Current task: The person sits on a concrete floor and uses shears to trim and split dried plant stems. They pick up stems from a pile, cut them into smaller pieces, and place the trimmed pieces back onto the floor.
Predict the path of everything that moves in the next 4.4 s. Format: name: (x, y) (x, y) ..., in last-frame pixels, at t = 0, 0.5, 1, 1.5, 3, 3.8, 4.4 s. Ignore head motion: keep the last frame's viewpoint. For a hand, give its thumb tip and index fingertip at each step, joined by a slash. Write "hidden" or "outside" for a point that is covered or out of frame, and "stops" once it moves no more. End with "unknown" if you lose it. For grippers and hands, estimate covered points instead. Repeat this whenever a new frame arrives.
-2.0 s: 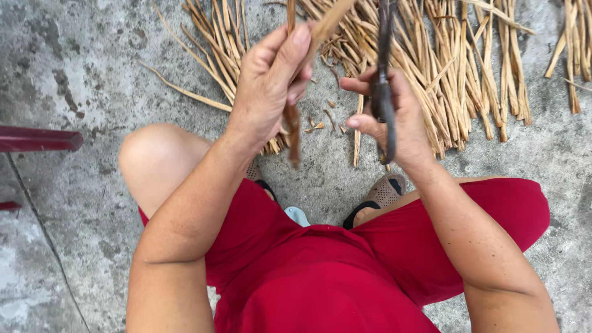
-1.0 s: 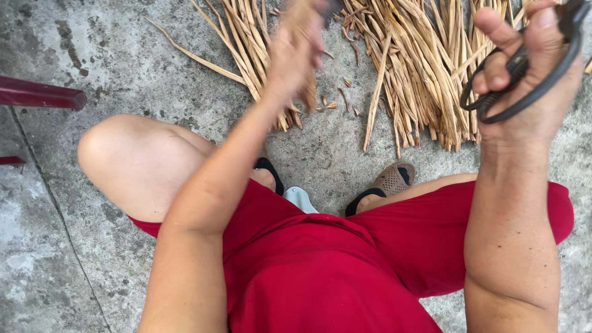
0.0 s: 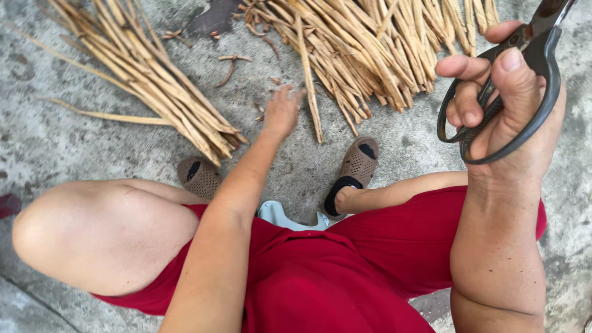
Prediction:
black metal shears: (513, 74) (545, 78) (492, 52) (434, 56) (340, 76) (334, 76) (425, 55)
dried plant stem: (308, 79) (314, 68) (396, 90) (342, 167) (301, 149) (302, 151) (177, 89)
left hand: (290, 102)/(308, 80) (339, 113)/(338, 109) (357, 80)/(365, 53) (342, 104)/(351, 86) (294, 56)/(293, 31) (292, 54)/(296, 37) outside
right hand: (509, 64)/(495, 55) (536, 74)/(522, 62) (438, 80)/(473, 32) (365, 89)/(413, 40) (300, 126)/(340, 44) (298, 112)/(328, 67) (417, 19)/(425, 18)

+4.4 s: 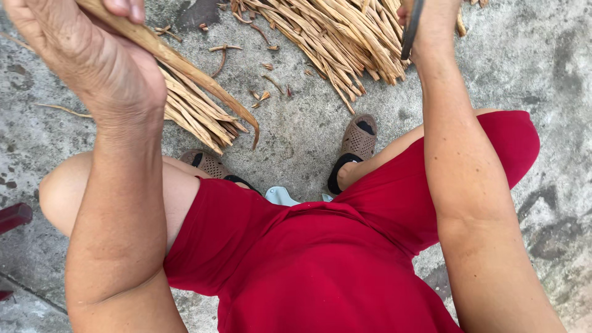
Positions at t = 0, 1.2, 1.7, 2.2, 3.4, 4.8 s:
black metal shears: (411, 23) outside (455, 2) (414, 18) (365, 17) (312, 42)
dried plant stem: (171, 57) (230, 20) (311, 41) (289, 50) (256, 60) (201, 51)
dried plant stem: hidden outside (353, 37) (331, 58) (304, 87) (246, 72)
left hand: outside (274, 19)/(274, 0) (353, 62)/(346, 12) (332, 58)/(333, 33) (297, 35)/(296, 23) (241, 23)/(243, 7)
right hand: outside outside (394, 28)/outside (350, 50)/(384, 9) (315, 65)/(339, 0) (289, 57)/(300, 45)

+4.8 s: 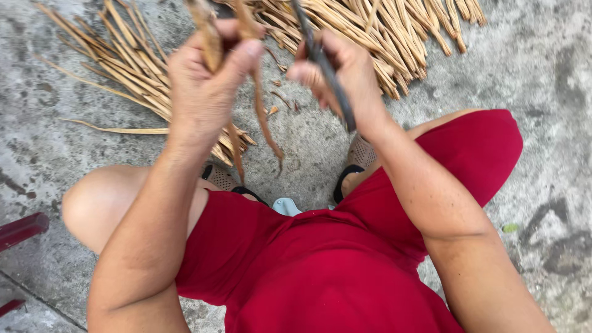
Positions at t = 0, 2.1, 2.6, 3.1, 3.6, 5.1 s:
black metal shears: (319, 60) (335, 32) (268, 32) (267, 49) outside (290, 58)
dried plant stem: (217, 69) hidden (92, 89) (109, 81) (255, 118) (209, 76)
dried plant stem: (258, 88) hidden (116, 85) (126, 78) (249, 122) (218, 59)
dried plant stem: hidden (233, 25) (233, 25) (235, 44) (267, 26) (264, 83)
right hand: (298, 75)/(308, 63) (320, 42)/(325, 26) (274, 47)/(271, 22) (266, 57)/(266, 41) (282, 34)/outside (274, 108)/(284, 42)

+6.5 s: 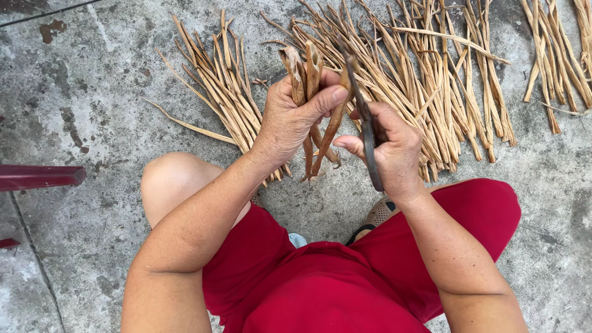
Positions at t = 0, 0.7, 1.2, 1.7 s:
black metal shears: (363, 116) (399, 98) (399, 88) (447, 120)
dried plant stem: (301, 106) (330, 116) (358, 95) (401, 81)
dried plant stem: (314, 102) (346, 103) (367, 90) (404, 77)
dried plant stem: (333, 125) (379, 107) (336, 113) (346, 125)
left hand: (340, 97)/(342, 91) (363, 119)/(370, 98) (389, 90)/(379, 47) (364, 62)/(392, 94)
right hand: (336, 143)/(358, 109) (358, 114)/(379, 90) (364, 105)/(388, 84) (430, 99)/(443, 80)

